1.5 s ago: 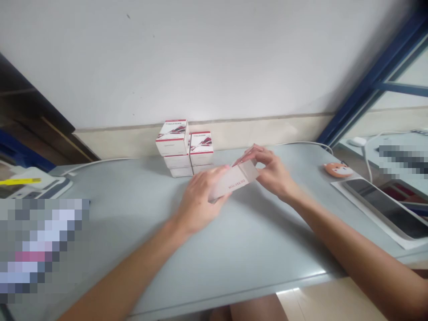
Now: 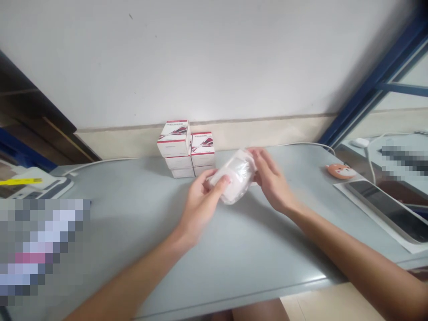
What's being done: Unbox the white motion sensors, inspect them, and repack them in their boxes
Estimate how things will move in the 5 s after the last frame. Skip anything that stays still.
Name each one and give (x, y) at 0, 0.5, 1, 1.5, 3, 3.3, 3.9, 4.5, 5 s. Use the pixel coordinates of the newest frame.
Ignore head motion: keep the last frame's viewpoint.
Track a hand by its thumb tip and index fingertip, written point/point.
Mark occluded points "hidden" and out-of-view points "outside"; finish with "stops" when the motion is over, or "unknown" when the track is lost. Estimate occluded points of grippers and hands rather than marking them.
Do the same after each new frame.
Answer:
white motion sensor: (233, 177) (242, 199) (247, 192) (239, 205) (226, 187) (233, 196) (241, 206) stops
clear plastic bag: (235, 176) (242, 199) (259, 178) (253, 158) hidden hidden hidden hidden (243, 158)
left hand: (231, 176)/(226, 173) (233, 180)/(243, 181) (234, 183)/(253, 191) (235, 190)/(252, 196) (217, 179)/(233, 182) (226, 185)/(245, 191) (235, 194)/(252, 200) stops
right hand: (251, 154)/(245, 158) (244, 161)/(247, 173) (268, 146)/(272, 145) (261, 151)/(265, 151) (242, 160)/(245, 171) (272, 136)/(271, 145) (304, 124)/(302, 135) (291, 133)/(290, 132) (289, 133)/(290, 136)

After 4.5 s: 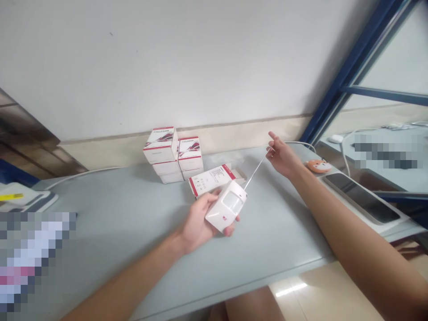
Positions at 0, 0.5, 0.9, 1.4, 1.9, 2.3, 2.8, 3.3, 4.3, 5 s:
white motion sensor: (226, 206) (226, 208) (226, 209) (227, 211) (226, 209) (225, 207) (209, 193) (188, 176) (198, 181) (200, 181)
clear plastic bag: hidden (228, 160) (228, 160) (228, 160) (228, 160) (228, 160) (228, 160) (228, 160) (232, 151) (228, 151)
left hand: (219, 194)/(236, 197) (220, 195)/(235, 198) (220, 197)/(232, 196) (220, 198)/(231, 199) (218, 200)/(231, 197) (217, 198)/(231, 197) (201, 178)/(220, 187) (182, 168)/(196, 166) (193, 170)/(207, 170) (194, 171)/(211, 175)
right hand: (271, 134)/(271, 133) (269, 135)/(271, 137) (263, 138)/(267, 138) (262, 140)/(265, 139) (265, 138)/(267, 137) (263, 137)/(263, 137) (229, 158)/(222, 160) (242, 158)/(237, 156) (250, 148)/(250, 146) (244, 152)/(249, 145)

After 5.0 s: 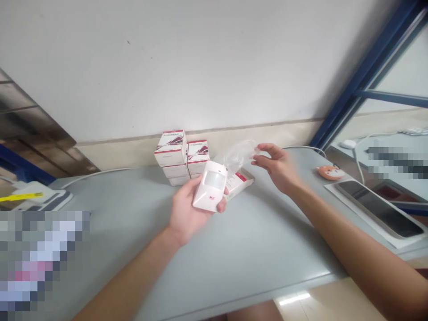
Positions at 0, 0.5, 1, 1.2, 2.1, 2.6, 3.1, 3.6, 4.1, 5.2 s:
white motion sensor: (211, 186) (217, 192) (223, 196) (221, 193) (218, 186) (220, 180) (212, 170) stops
clear plastic bag: (239, 157) (237, 159) (241, 158) (238, 156) (228, 152) (224, 151) (209, 150) (212, 153) (212, 159) (212, 164)
left hand: (204, 176)/(222, 181) (213, 180)/(228, 174) (215, 180)/(225, 165) (213, 178)/(221, 164) (210, 174)/(222, 174) (210, 172)/(215, 171) (201, 169)/(204, 158) (205, 177)/(208, 161) (211, 183)/(212, 172) (218, 186)/(212, 168)
right hand: (254, 158)/(258, 150) (254, 159)/(257, 151) (255, 160)/(256, 151) (255, 159)/(257, 149) (242, 162)/(240, 175) (231, 170)/(223, 169) (220, 175)/(215, 170) (224, 175)/(219, 171) (223, 181)/(219, 174) (221, 186)/(219, 171)

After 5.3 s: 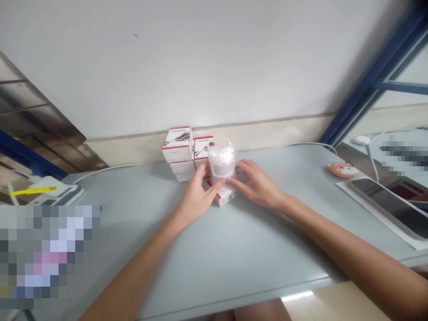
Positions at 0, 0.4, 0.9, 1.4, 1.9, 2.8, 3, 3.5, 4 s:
white motion sensor: (222, 162) (222, 163) (205, 163) (210, 165) (210, 164) (219, 170) (221, 170) (219, 173) (221, 177)
clear plastic bag: (222, 159) (222, 159) (211, 164) (214, 165) (214, 164) (218, 170) (219, 170) (218, 173) (221, 177)
left hand: (226, 179)/(220, 162) (226, 181)/(220, 172) (218, 168)/(215, 154) (222, 171)/(218, 152) (206, 160)/(205, 148) (226, 186)/(203, 160) (229, 186)/(203, 157) (221, 175)/(204, 171) (208, 162)/(218, 183)
right hand: (229, 181)/(226, 172) (228, 183)/(228, 178) (238, 162)/(240, 164) (235, 167)/(234, 168) (242, 157)/(235, 164) (242, 166)/(245, 169) (240, 166)/(248, 170) (241, 165)/(246, 169) (243, 163)/(244, 169)

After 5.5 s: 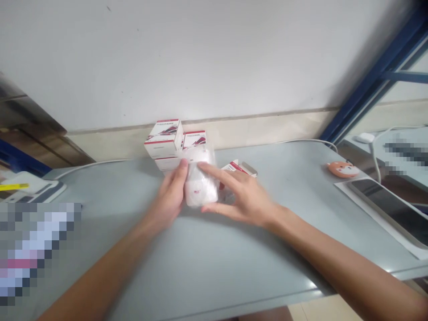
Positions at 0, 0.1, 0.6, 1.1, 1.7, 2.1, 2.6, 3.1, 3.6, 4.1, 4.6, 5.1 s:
red and white cardboard box: (231, 179) (231, 179) (229, 185) (217, 170) (216, 169) (214, 167) (220, 172) (218, 171) (219, 181) (216, 190) (215, 190) (201, 171)
white motion sensor: (199, 179) (205, 171) (246, 159) (237, 142) (238, 145) (235, 137) hidden hidden hidden hidden hidden hidden
clear plastic bag: (199, 177) (204, 169) (246, 158) (237, 140) (239, 142) (240, 133) hidden hidden hidden hidden hidden hidden
left hand: (184, 159)/(201, 162) (187, 162)/(205, 166) (221, 202)/(224, 179) (213, 190)/(212, 170) (213, 189)/(212, 172) (213, 187)/(210, 170) (218, 191)/(216, 174) (217, 189)/(214, 172) (223, 197)/(197, 160) (220, 194)/(219, 179) (220, 195)/(210, 173) (191, 174)/(174, 163)
right hand: (203, 212)/(199, 170) (210, 195)/(208, 161) (246, 167)/(247, 153) (248, 153)/(243, 142) (253, 142)/(242, 136) (255, 143)/(236, 145) (247, 148)/(239, 158) (238, 152)/(239, 151) (225, 185)/(231, 155) (233, 179)/(239, 162) (232, 177)/(226, 178) (215, 192)/(225, 154)

